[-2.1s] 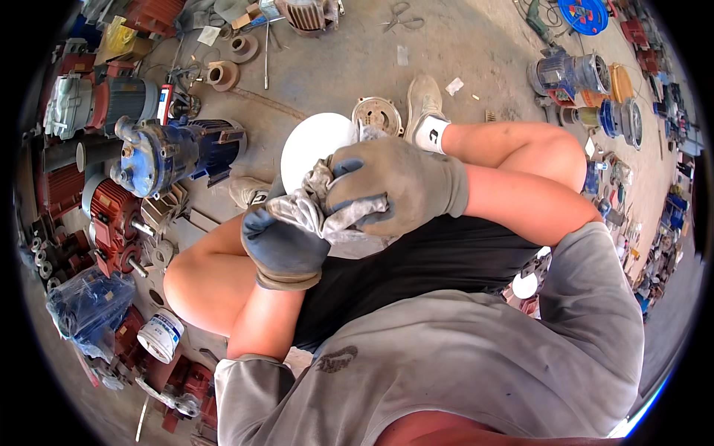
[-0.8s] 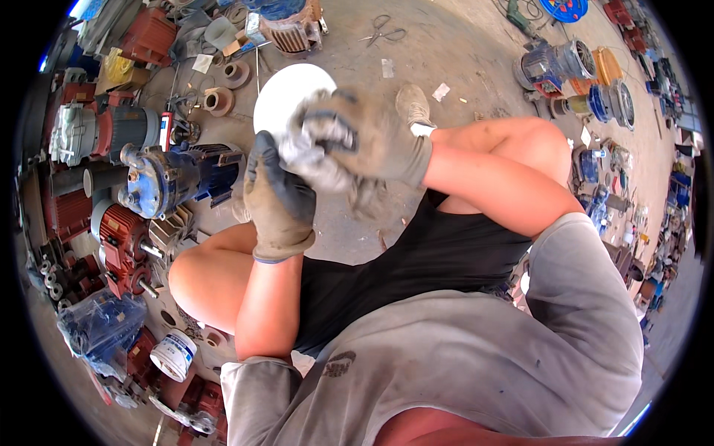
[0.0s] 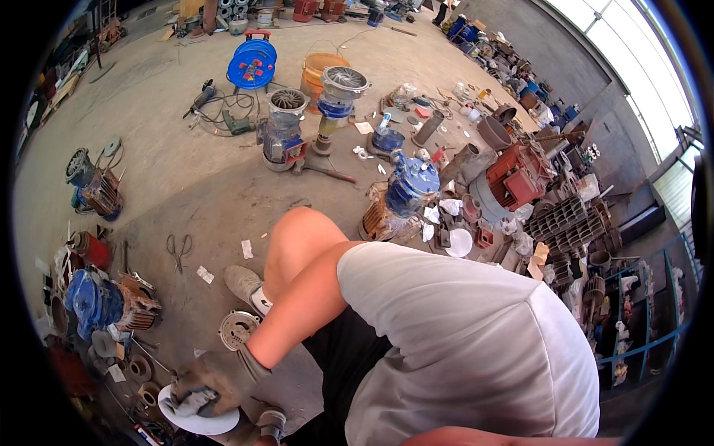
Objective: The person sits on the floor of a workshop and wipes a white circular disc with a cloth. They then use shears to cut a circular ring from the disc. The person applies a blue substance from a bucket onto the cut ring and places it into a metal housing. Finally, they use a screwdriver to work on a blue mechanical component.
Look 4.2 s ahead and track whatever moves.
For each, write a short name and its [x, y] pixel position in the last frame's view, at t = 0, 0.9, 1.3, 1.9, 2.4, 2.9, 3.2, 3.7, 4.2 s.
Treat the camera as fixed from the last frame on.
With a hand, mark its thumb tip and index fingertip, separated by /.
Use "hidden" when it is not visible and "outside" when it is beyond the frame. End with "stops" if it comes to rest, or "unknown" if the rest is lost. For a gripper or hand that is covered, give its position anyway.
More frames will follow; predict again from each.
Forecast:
white circular disc: [201, 408] [219, 396] [183, 369] [149, 387] [159, 374] [169, 374] [206, 398] [133, 356] [147, 365]
dirty gray cloth: [192, 401] [199, 412] [167, 341] [168, 319] [184, 345] [194, 354] [206, 364] [173, 356] [188, 361]
left hand: [195, 409]/[174, 398] [214, 377]/[186, 361] [168, 393]/[178, 351] [168, 393]/[170, 377] [182, 391]/[185, 382] [190, 389]/[191, 383] [220, 416]/[218, 413] [178, 382]/[174, 367] [160, 398]/[166, 384]
right hand: [218, 413]/[184, 397] [213, 402]/[184, 403] [165, 343]/[149, 323] [153, 307]/[149, 300] [174, 349]/[166, 343] [186, 365]/[173, 356] [208, 373]/[189, 363] [177, 362]/[146, 345] [177, 362]/[164, 352]

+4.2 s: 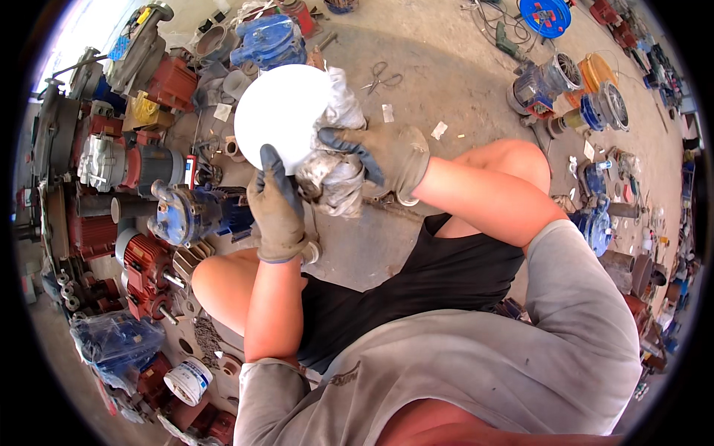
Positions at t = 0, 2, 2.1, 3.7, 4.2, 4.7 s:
white circular disc: [288, 119] [183, 172] [181, 168] hidden hidden [228, 150]
dirty gray cloth: [335, 151] [352, 173] [341, 168] [275, 143] stops
left hand: [266, 154]/[282, 149] [159, 196]/[178, 191] [159, 196]/[174, 191] outside unknown
right hand: [329, 142]/[317, 124] [325, 179]/[334, 162] [310, 172]/[323, 149] [271, 394]/[208, 379] outside [417, 76]/[416, 74]

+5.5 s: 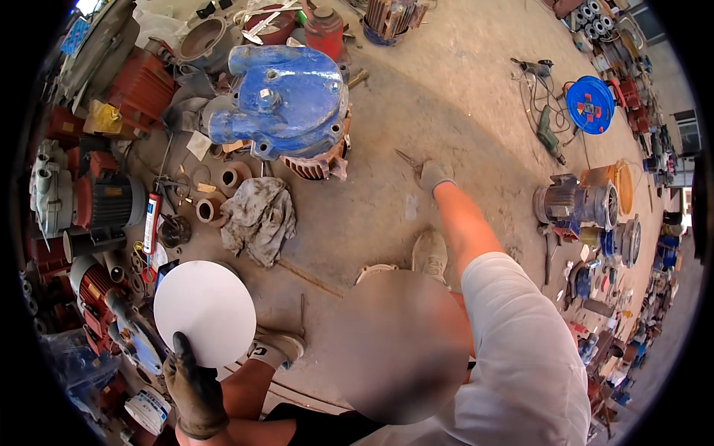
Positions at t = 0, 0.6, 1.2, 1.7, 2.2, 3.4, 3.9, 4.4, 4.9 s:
white circular disc: [205, 313] [207, 347] outside outside outside outside outside outside outside
large metal shears: [418, 167] [367, 196] [594, 396] outside [462, 443] outside outside outside outside
left hand: [184, 344]/[183, 332] [178, 380]/[198, 365] outside outside outside/[268, 427] unknown
right hand: [419, 174]/[429, 166] [351, 190]/[357, 188] [538, 350]/[530, 320] outside outside/[386, 440] outside outside outside outside

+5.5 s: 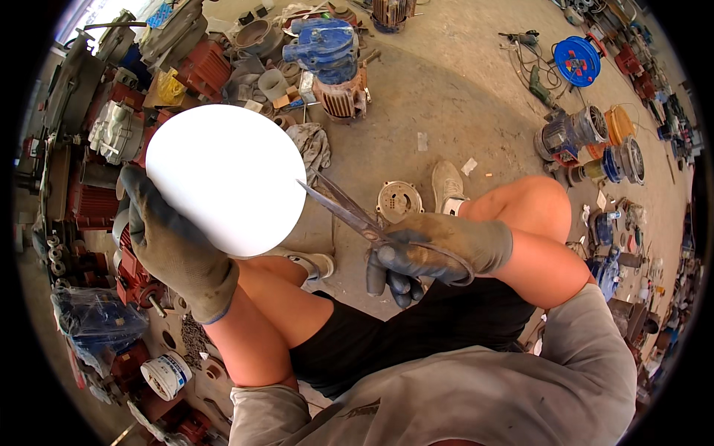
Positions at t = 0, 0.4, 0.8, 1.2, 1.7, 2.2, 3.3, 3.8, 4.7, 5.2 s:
white circular disc: [225, 180] [234, 181] [277, 178] [273, 173] [266, 171] [265, 174] [283, 372] [284, 414] [307, 429] [344, 427]
large metal shears: [379, 235] [384, 236] [393, 217] [385, 207] [385, 199] [384, 193] [435, 320] [435, 344] [446, 346] [466, 347]
left hand: [177, 179]/[144, 165] [226, 164]/[192, 132] [214, 166]/[194, 138] [199, 173]/[186, 154] [202, 181]/[175, 159] [200, 187]/[163, 166] [154, 403]/[179, 380] [155, 442]/[190, 427] outside/[202, 432] [239, 440]/[234, 418]
right hand: [383, 258]/[369, 278] [395, 257]/[391, 294] [401, 238]/[381, 267] [381, 246]/[378, 242] [382, 255]/[378, 227] [380, 255]/[377, 225] [436, 382]/[436, 337] [435, 404]/[433, 351] [446, 398]/[443, 355] [463, 389]/[459, 360]

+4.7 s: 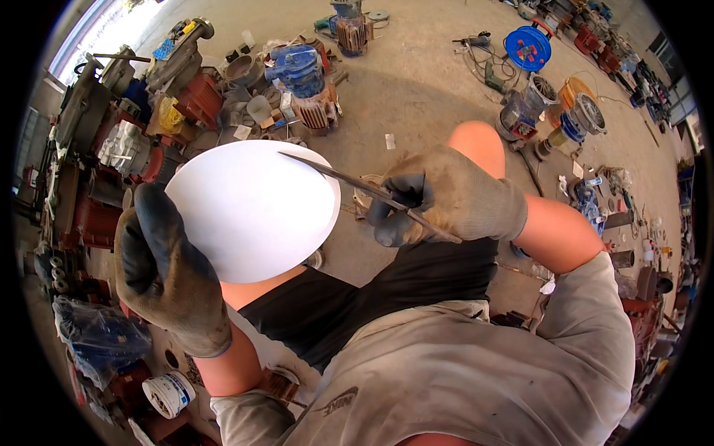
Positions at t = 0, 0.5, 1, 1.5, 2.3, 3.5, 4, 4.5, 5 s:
white circular disc: [251, 211] [280, 222] [301, 237] [325, 254] [331, 253] [340, 255] [328, 225] [334, 230] [335, 235]
large metal shears: [371, 192] [393, 198] [390, 213] [402, 229] [405, 228] [408, 227] [410, 208] [419, 210] [418, 211]
left hand: [151, 196]/[177, 204] [201, 196]/[204, 200] [241, 218]/[231, 211] [274, 230]/[269, 220] [309, 226]/[291, 224] [308, 227]/[311, 228] [280, 256]/[289, 255] [274, 249]/[286, 253] [279, 243]/[282, 246]
right hand: [388, 248]/[381, 217] [406, 245]/[397, 222] [410, 256]/[402, 225] [409, 259]/[420, 247] [422, 260]/[422, 239] [429, 259]/[425, 237] [417, 244]/[417, 233] [431, 245]/[423, 228] [427, 243]/[428, 227]

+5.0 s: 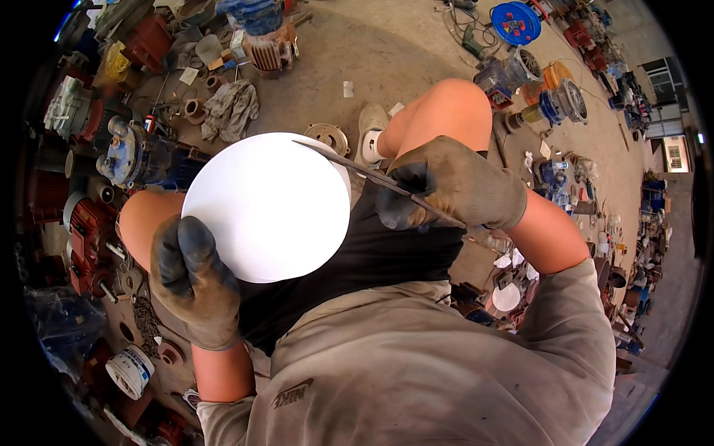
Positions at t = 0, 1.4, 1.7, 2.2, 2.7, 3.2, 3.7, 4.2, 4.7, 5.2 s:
white circular disc: [266, 207] [280, 230] [285, 235] [287, 242] [288, 253] [292, 259] [292, 199] [269, 196] [271, 205] [269, 210]
large metal shears: [380, 180] [379, 188] [380, 191] [382, 194] [381, 197] [380, 201] [385, 175] [372, 183] stops
left hand: [189, 224]/[198, 222] [216, 213]/[213, 215] [227, 213]/[220, 214] [234, 223]/[228, 211] [241, 233]/[239, 218] [249, 241]/[252, 214] [246, 208]/[248, 191] [213, 201]/[219, 200] [215, 200]/[218, 199] [214, 198]/[214, 193]
right hand: [390, 225]/[391, 201] [398, 231]/[403, 207] [405, 228]/[403, 207] [405, 229]/[401, 207] [405, 231]/[404, 209] [403, 234]/[405, 210] [401, 210]/[407, 199] [378, 226]/[375, 209] [378, 234]/[381, 214] [378, 230]/[381, 214]

